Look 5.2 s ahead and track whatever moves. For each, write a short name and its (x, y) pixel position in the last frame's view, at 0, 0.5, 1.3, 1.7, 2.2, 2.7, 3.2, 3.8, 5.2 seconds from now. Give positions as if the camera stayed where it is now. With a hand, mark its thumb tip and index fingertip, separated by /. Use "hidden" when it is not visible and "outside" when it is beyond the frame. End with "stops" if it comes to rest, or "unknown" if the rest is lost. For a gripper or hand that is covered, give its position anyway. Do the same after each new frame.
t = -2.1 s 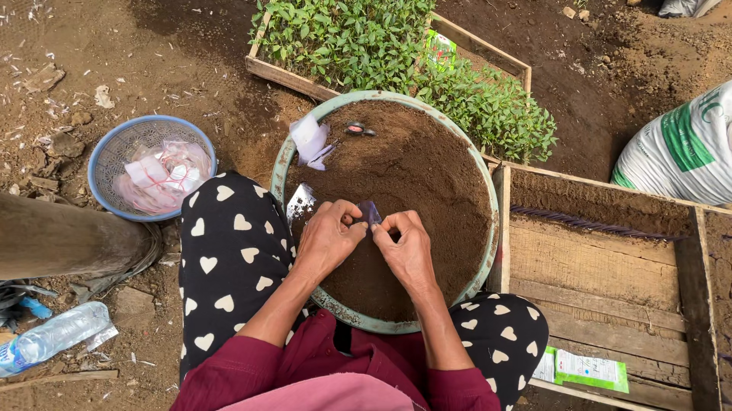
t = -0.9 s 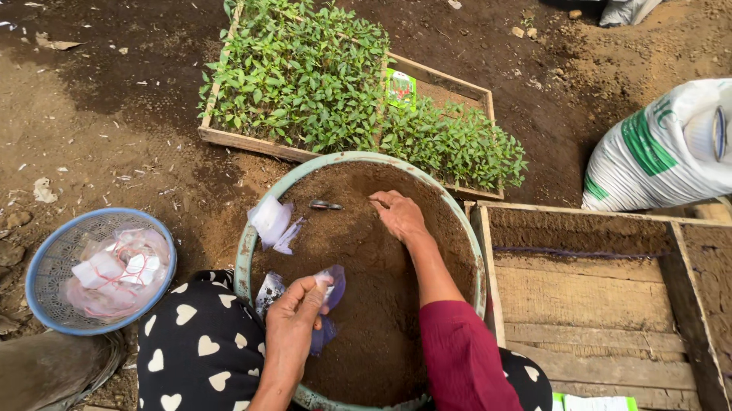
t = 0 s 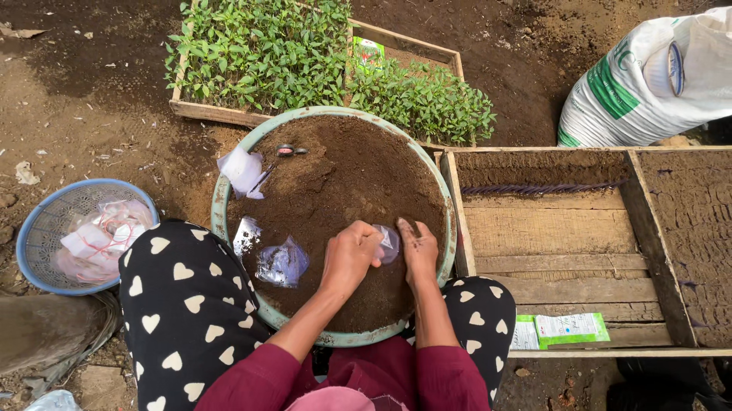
small translucent purple plastic bag: (385, 243) (379, 241) (371, 243) (370, 246) (363, 237) (359, 235) (341, 216) (332, 216) (457, 206)
left hand: (381, 237)/(382, 243) (365, 238)/(368, 247) (357, 235)/(360, 236) (361, 239)/(361, 236) (359, 237)/(357, 233) (349, 225)/(358, 217) (331, 212)/(332, 199) (323, 210)/(325, 197) (274, 255)/(268, 231)
right hand: (397, 219)/(402, 223) (402, 170)/(399, 161) (396, 225)/(396, 232) (411, 184)/(399, 185) (375, 236)/(371, 216) (367, 221)/(364, 214) (369, 219)/(364, 207) (366, 221)/(360, 195) (454, 202)/(459, 194)

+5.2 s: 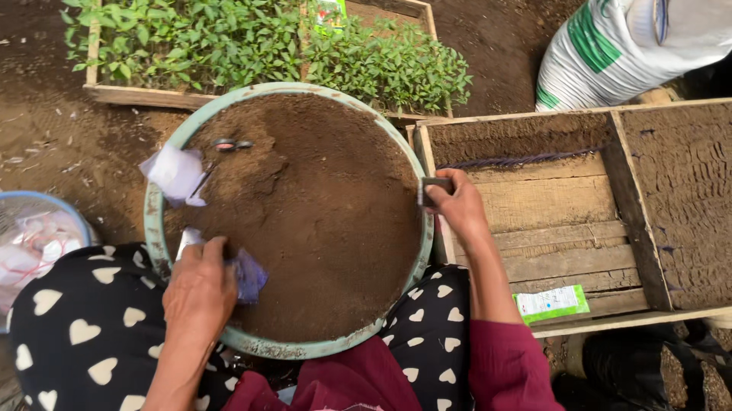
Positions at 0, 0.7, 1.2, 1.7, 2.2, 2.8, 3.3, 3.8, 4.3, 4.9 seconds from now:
small translucent purple plastic bag: (433, 191) (443, 173) hidden hidden hidden hidden hidden hidden hidden hidden
small translucent purple plastic bag: hidden (241, 264) (268, 224) (268, 238) (274, 244) (290, 244) (298, 247) (288, 240) (318, 245) (333, 234)
left hand: (231, 267)/(222, 239) (226, 242)/(229, 239) (257, 220)/(258, 213) (271, 229)/(267, 229) (267, 244)/(243, 233) (287, 231)/(288, 229) (286, 234)/(285, 225) (286, 239)/(295, 240) (311, 243)/(314, 244) (328, 231)/(331, 231)
right hand: (430, 188)/(435, 177) (446, 190)/(447, 169) (423, 180)/(430, 178) (288, 226)/(281, 221) (295, 238)/(297, 244) (308, 237)/(300, 237) (300, 246)/(312, 258) (281, 265)/(289, 256) (333, 216)/(336, 234) (372, 197)/(364, 197)

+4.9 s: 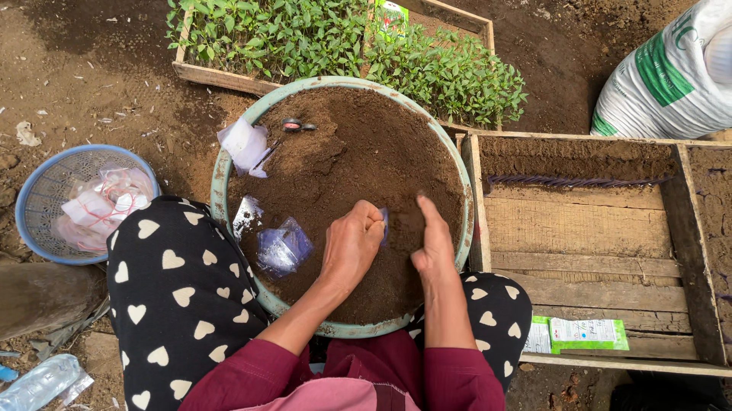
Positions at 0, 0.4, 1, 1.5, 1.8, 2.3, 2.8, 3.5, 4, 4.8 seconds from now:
small translucent purple plastic bag: (382, 226) (379, 217) (370, 216) (374, 216) (364, 202) (348, 199) (346, 197) (366, 211) (469, 198) hidden
left hand: (377, 223)/(380, 223) (371, 217)/(372, 228) (360, 213)/(361, 222) (354, 206)/(361, 195) (347, 201)/(349, 187) (340, 195)/(342, 182) (339, 196)/(338, 181) (363, 211)/(365, 195) (295, 223)/(287, 205) (315, 203)/(315, 180)
right hand: (420, 199)/(411, 198) (423, 146)/(418, 141) (383, 179)/(375, 174) (386, 208)/(379, 198) (389, 189)/(380, 170) (373, 197)/(367, 182) (375, 200)/(364, 179) (378, 193)/(383, 177) (459, 195)/(466, 184) (496, 183)/(498, 186)

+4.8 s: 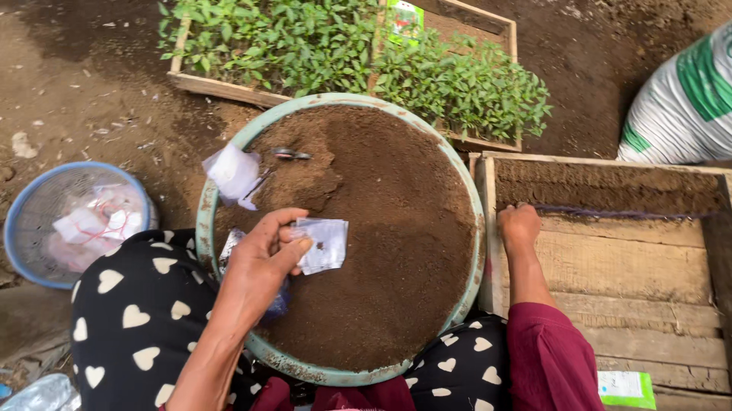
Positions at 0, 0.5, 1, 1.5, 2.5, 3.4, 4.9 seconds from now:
small translucent purple plastic bag: (321, 242) (341, 243) (333, 256) (338, 251) (321, 240) (375, 247) (383, 257)
small translucent purple plastic bag: hidden (336, 263) hidden hidden (295, 259) stops
left hand: (303, 245)/(306, 218) (326, 239)/(332, 237) (325, 260)/(325, 253) (326, 254)/(325, 251) (311, 238)/(318, 235) (369, 255)/(368, 255) (368, 247)/(376, 236)
right hand: (511, 208)/(514, 209) (448, 202)/(439, 190) (351, 252)/(343, 250) (355, 256)/(361, 263) (445, 229)/(448, 230) (429, 180)/(421, 174) (400, 245)/(397, 246)

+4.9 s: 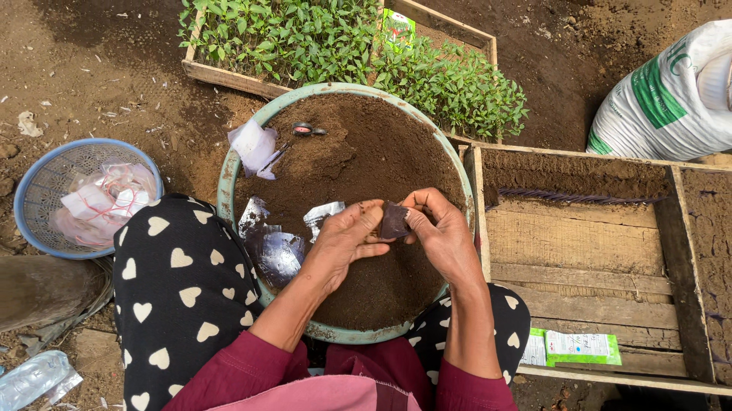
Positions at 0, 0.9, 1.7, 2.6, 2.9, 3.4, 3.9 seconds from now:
small translucent purple plastic bag: (392, 220) (365, 204) (372, 201) (358, 202) (363, 206) (379, 209) (512, 204)
left hand: (380, 209)/(384, 205) (352, 197)/(355, 185) (368, 203)/(365, 182) (350, 197)/(353, 191) (354, 202)/(359, 196) (368, 214)/(371, 200) (327, 227)/(321, 210)
right hand: (407, 208)/(405, 210) (368, 221)/(376, 198) (399, 205)/(386, 174) (384, 217)/(383, 203) (392, 197)/(380, 182) (368, 207)/(377, 191) (506, 204)/(517, 195)

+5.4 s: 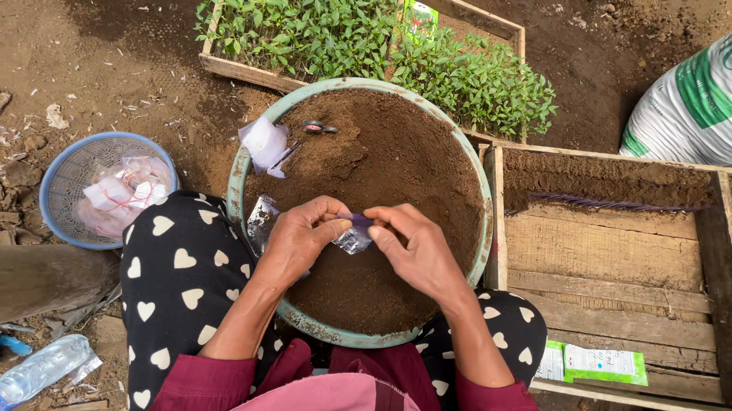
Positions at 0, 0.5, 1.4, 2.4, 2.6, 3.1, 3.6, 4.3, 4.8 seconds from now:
small translucent purple plastic bag: (356, 231) (357, 231) (373, 227) (376, 223) (380, 226) (393, 230) (383, 228) (387, 227) (362, 195)
left hand: (347, 222)/(349, 217) (346, 234)/(343, 233) (367, 240)/(364, 244) (362, 221)/(373, 216) (371, 220)/(377, 221) (385, 216)/(391, 225) (370, 217)/(372, 221) (365, 214)/(367, 190) (352, 189)/(354, 174)
right hand: (374, 225)/(363, 212) (362, 235)/(380, 247) (364, 238)/(387, 260) (478, 205)/(480, 211) (420, 209)/(432, 213) (450, 158)/(438, 156) (427, 147)/(425, 148) (401, 216)/(391, 210) (373, 225)/(379, 203)

